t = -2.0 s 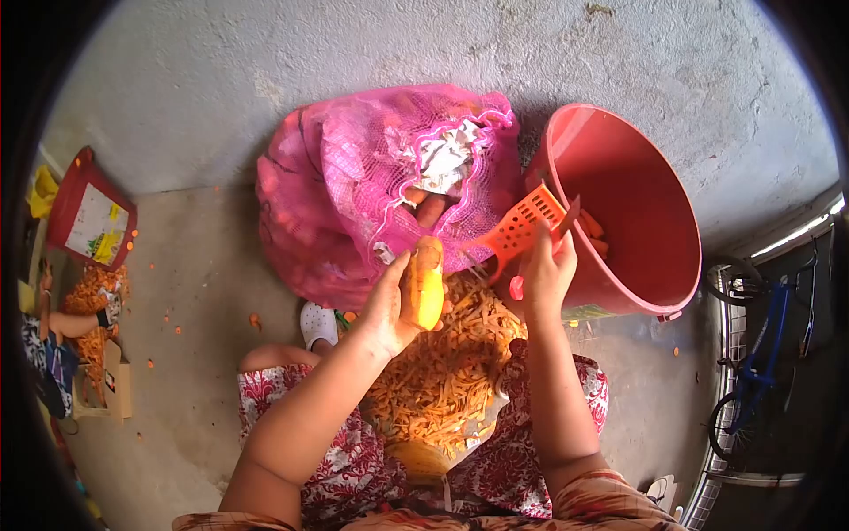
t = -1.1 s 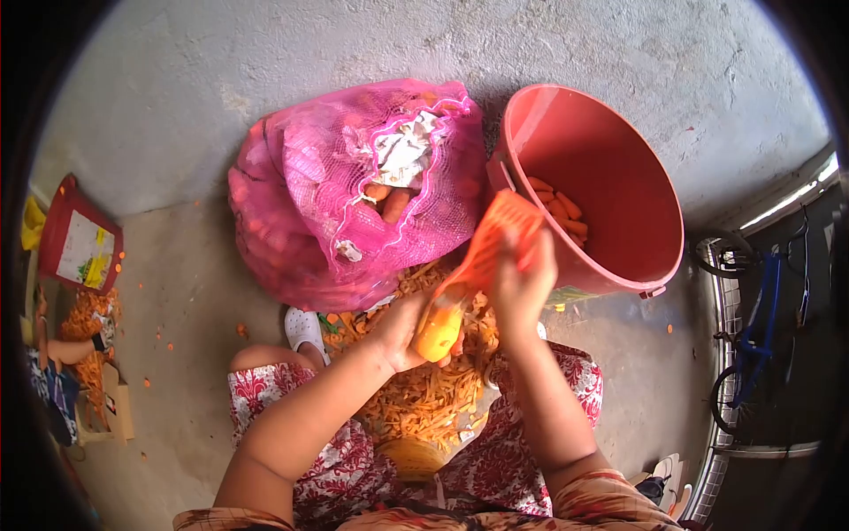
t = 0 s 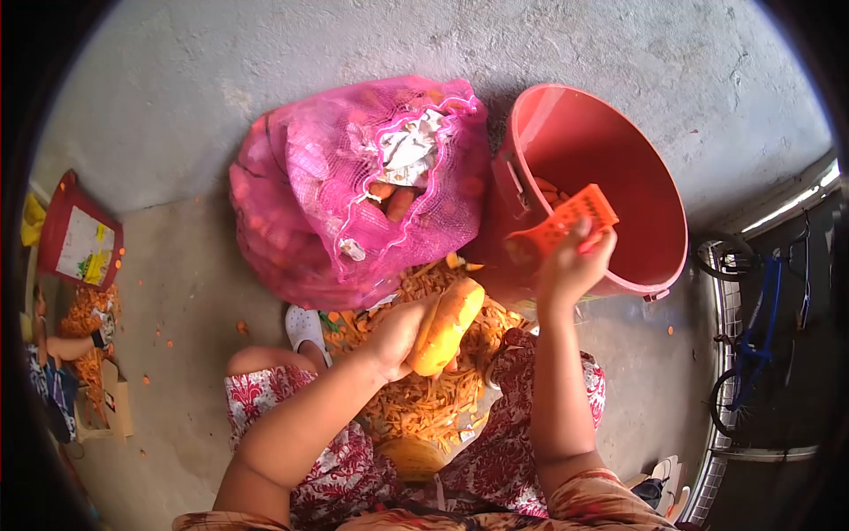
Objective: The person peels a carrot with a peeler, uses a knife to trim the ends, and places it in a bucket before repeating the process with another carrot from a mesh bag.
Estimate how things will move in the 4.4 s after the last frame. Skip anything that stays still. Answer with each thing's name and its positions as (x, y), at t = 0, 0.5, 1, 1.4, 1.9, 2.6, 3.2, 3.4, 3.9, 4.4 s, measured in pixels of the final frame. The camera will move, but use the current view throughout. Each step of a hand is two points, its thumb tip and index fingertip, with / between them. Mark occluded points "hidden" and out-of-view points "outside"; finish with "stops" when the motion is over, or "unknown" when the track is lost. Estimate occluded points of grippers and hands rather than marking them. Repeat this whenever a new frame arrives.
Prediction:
peeled carrot: (447, 327) (436, 323) (438, 312) (442, 320) (444, 322) (451, 330) (437, 292) (435, 289) (448, 318) (437, 310)
orange plastic peeler: (560, 230) (496, 252) (496, 260) (549, 236) (549, 237) (529, 239) (474, 268) (466, 273) (523, 240) (471, 270)
red-handled knife: (588, 243) (528, 269) (534, 276) (582, 247) (581, 241) (563, 248) (521, 274) (509, 282) (561, 250) (512, 275)
left hand: (440, 290)/(469, 307) (431, 282)/(461, 301) (426, 275)/(459, 286) (434, 284)/(466, 307) (431, 288)/(458, 306) (446, 292)/(471, 328) (420, 268)/(457, 275) (425, 263)/(464, 265) (437, 280)/(466, 297) (431, 279)/(463, 287)
right hand: (582, 217)/(584, 221) (513, 239)/(525, 239) (511, 248)/(517, 241) (575, 218)/(572, 223) (576, 222)/(569, 226) (552, 222)/(547, 220) (493, 246)/(494, 237) (480, 253)/(486, 249) (549, 224)/(545, 218) (489, 245)/(492, 245)

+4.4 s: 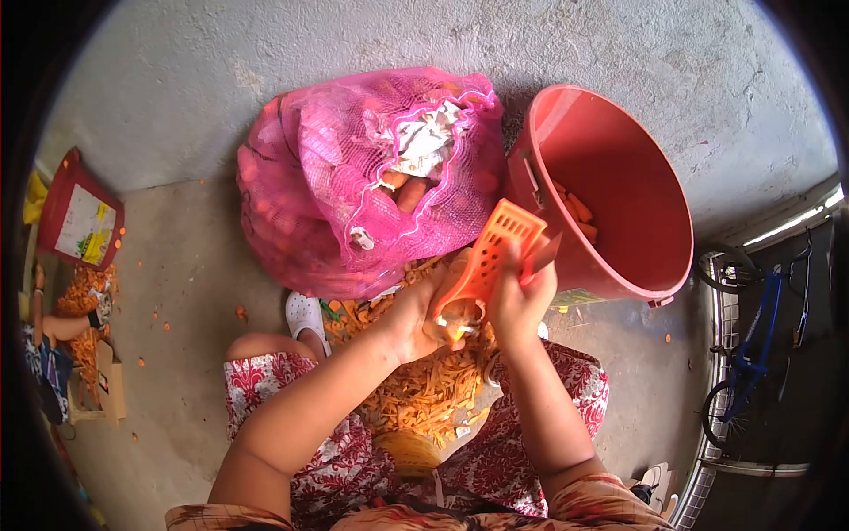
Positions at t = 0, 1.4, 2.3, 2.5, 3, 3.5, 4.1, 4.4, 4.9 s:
peeled carrot: (450, 303) (442, 304) (454, 311) (446, 310) (446, 296) (449, 304) (457, 311) (459, 285) (456, 301)
orange plastic peeler: (488, 264) (489, 258) (537, 232) (472, 270) (473, 264) (512, 250) (545, 236) (534, 236) (490, 257)
red-handled knife: (529, 271) (534, 261) (575, 241) (518, 275) (519, 253) (552, 254) (585, 244) (571, 241) (528, 267)
left hand: (445, 271)/(477, 281) (442, 261)/(473, 275) (452, 280)/(478, 290) (442, 266)/(472, 275) (445, 258)/(471, 260) (443, 271)/(469, 278) (450, 283)/(469, 283) (465, 316)/(474, 264) (470, 330)/(477, 265)
right hand: (508, 240)/(510, 240) (506, 235)/(507, 232) (560, 219)/(555, 215) (489, 246)/(494, 246) (494, 235)/(495, 240) (533, 228)/(529, 222) (575, 219)/(568, 219) (556, 221)/(552, 212) (513, 237)/(516, 238)

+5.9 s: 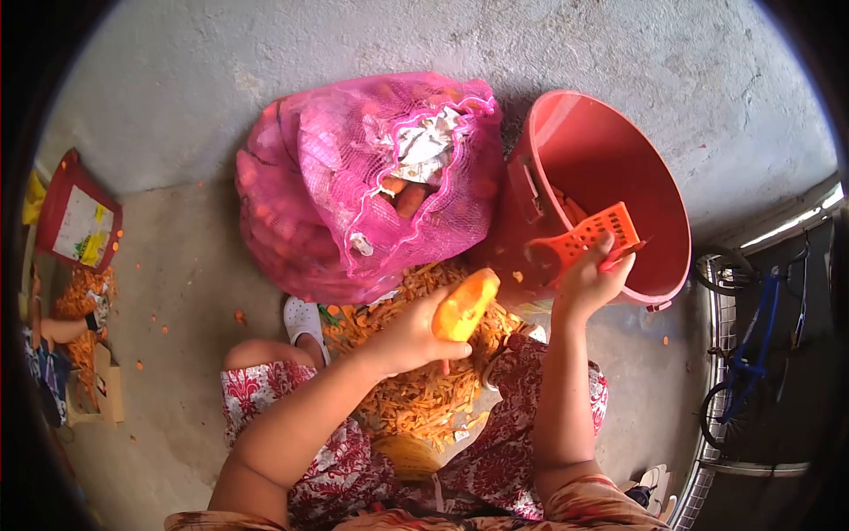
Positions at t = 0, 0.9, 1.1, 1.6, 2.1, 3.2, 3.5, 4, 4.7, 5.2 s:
peeled carrot: (464, 305) (455, 305) (449, 308) (456, 319) (459, 329) (456, 339) (459, 340) (462, 339) (451, 347) (452, 346)
orange plastic peeler: (581, 244) (546, 244) (536, 247) (502, 262) (505, 257) (503, 265) (516, 255) (515, 256) (496, 267) (506, 269)
red-handled knife: (610, 262) (582, 252) (574, 254) (540, 270) (541, 263) (548, 261) (551, 253) (552, 249) (537, 275) (546, 284)
left hand: (471, 349)/(477, 295) (468, 333)/(464, 286) (466, 325)/(463, 294) (473, 336)/(469, 310) (472, 345)/(460, 321) (472, 349)/(471, 334) (480, 358)/(481, 343) (477, 360)/(478, 345) (451, 282)/(483, 317) (451, 286)/(478, 320)
right hand: (602, 233)/(603, 235) (577, 229)/(573, 222) (565, 231)/(561, 224) (526, 246)/(523, 238) (531, 241)/(523, 241) (532, 237)/(523, 243) (540, 233)/(531, 237) (537, 230)/(527, 237) (518, 251)/(517, 250) (528, 255)/(528, 253)

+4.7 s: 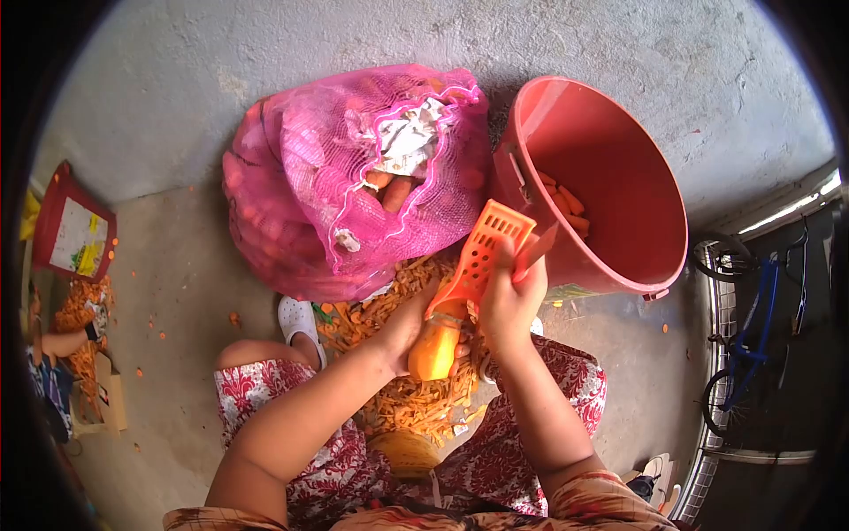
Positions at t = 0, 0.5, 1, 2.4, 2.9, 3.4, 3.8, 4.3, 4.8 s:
peeled carrot: (436, 342) (439, 342) (435, 327) (442, 326) (416, 293) (410, 258) (439, 255) (411, 243) (424, 259)
orange plastic peeler: (479, 259) (489, 261) (536, 240) (517, 241) (493, 252) (457, 291) (501, 261) (451, 301) (444, 308)
red-handled knife: (523, 265) (531, 275) (579, 249) (553, 245) (525, 239) (459, 302) (518, 259) (467, 280) (458, 282)
left hand: (435, 275)/(468, 311) (435, 280)/(464, 314) (428, 277)/(456, 305) (442, 277)/(466, 309) (424, 266)/(426, 265) (404, 242)/(403, 219) (427, 279)/(423, 244) (414, 271)/(398, 238) (415, 280)/(407, 245)
right hand: (501, 241)/(501, 240) (511, 245)/(512, 244) (568, 222)/(563, 212) (541, 223)/(531, 228) (510, 231)/(500, 235) (459, 266)/(436, 272) (514, 237)/(495, 239) (464, 285)/(466, 284) (447, 286)/(453, 286)

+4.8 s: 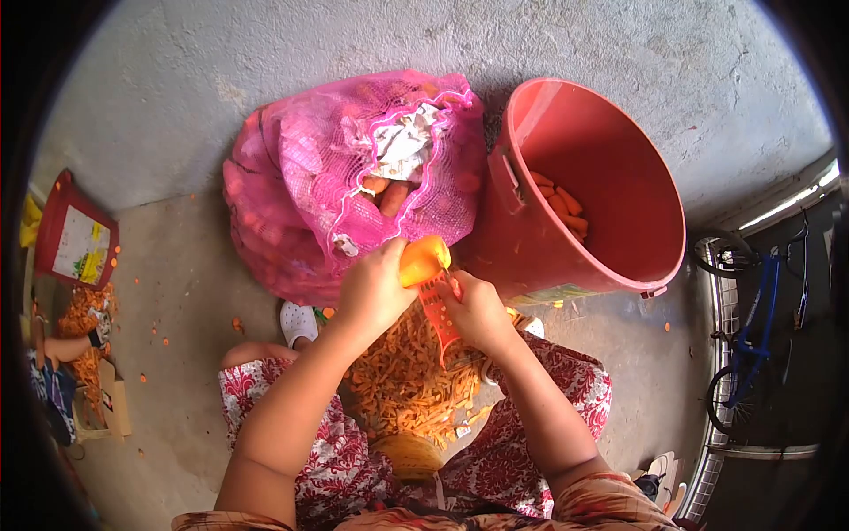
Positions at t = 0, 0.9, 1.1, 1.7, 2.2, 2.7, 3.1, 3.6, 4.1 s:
peeled carrot: (419, 262) (427, 283) (431, 282) (464, 317) (407, 350) (628, 173) hidden hidden hidden
orange plastic peeler: (440, 309) (441, 326) (440, 325) (436, 346) (432, 409) (446, 410) (453, 402) (451, 398) (455, 393)
red-handled knife: (454, 284) (456, 294) (455, 294) hidden hidden (415, 401) (417, 389) (412, 385) (414, 381)
left hand: (411, 282)/(402, 248) (412, 309)/(410, 271) (414, 301)/(415, 263) (443, 320)/(468, 291) (386, 366)/(396, 335) (603, 199)/(595, 146) (390, 197)/(386, 189) (393, 215)/(379, 207) (392, 211)/(382, 207)
right hand: (443, 288)/(449, 288) (447, 301)/(446, 300) (447, 300)/(447, 299) (429, 321)/(426, 314) (419, 400)/(414, 399) (433, 403)/(427, 403) (431, 389)/(430, 384) stops

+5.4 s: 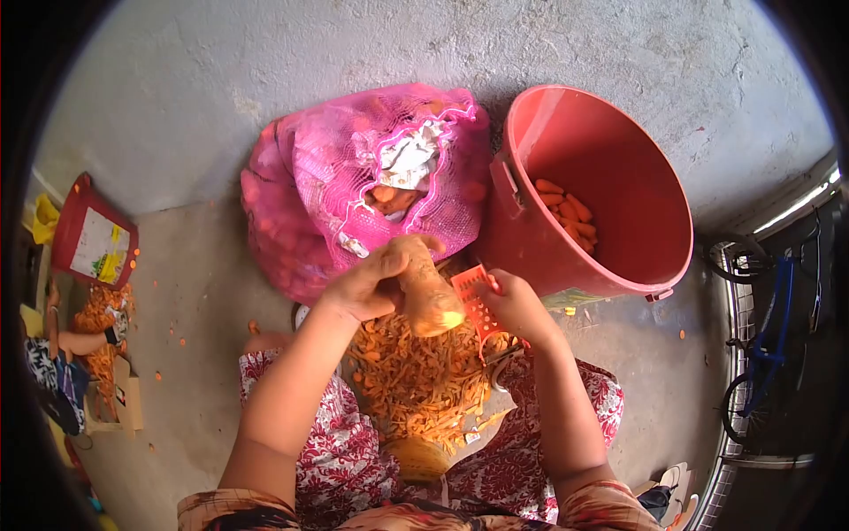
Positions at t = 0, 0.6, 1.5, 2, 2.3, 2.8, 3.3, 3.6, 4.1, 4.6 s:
orange plastic peeler: (480, 305) (478, 257) (441, 306) (438, 305) (442, 304) (439, 307) (440, 308) (446, 317) (438, 307) (447, 286)
red-handled knife: (494, 283) (517, 241) (467, 290) (461, 285) (464, 284) (462, 284) (463, 286) (464, 309) (456, 289) (466, 275)
unpeeled brownish carrot: (424, 287) (440, 292) (403, 240) (424, 250) (425, 249) (429, 256) (431, 253) (445, 268) (423, 246) (425, 242)
left hand: (401, 244)/(435, 250) (429, 261)/(461, 269) (398, 243)/(395, 227) (418, 257)/(417, 234) (420, 257)/(415, 235) (433, 274)/(418, 242) (431, 273)/(425, 238) (450, 288)/(448, 259) (408, 245)/(411, 230) (415, 248)/(416, 229)
right hand: (479, 286)/(486, 292) (495, 230)/(488, 232) (449, 281)/(448, 290) (447, 287)/(457, 295) (453, 285)/(461, 293) (449, 278)/(449, 284) (448, 281)/(444, 287) (441, 283)/(440, 281) (439, 290)/(434, 293) (459, 275)/(469, 276)

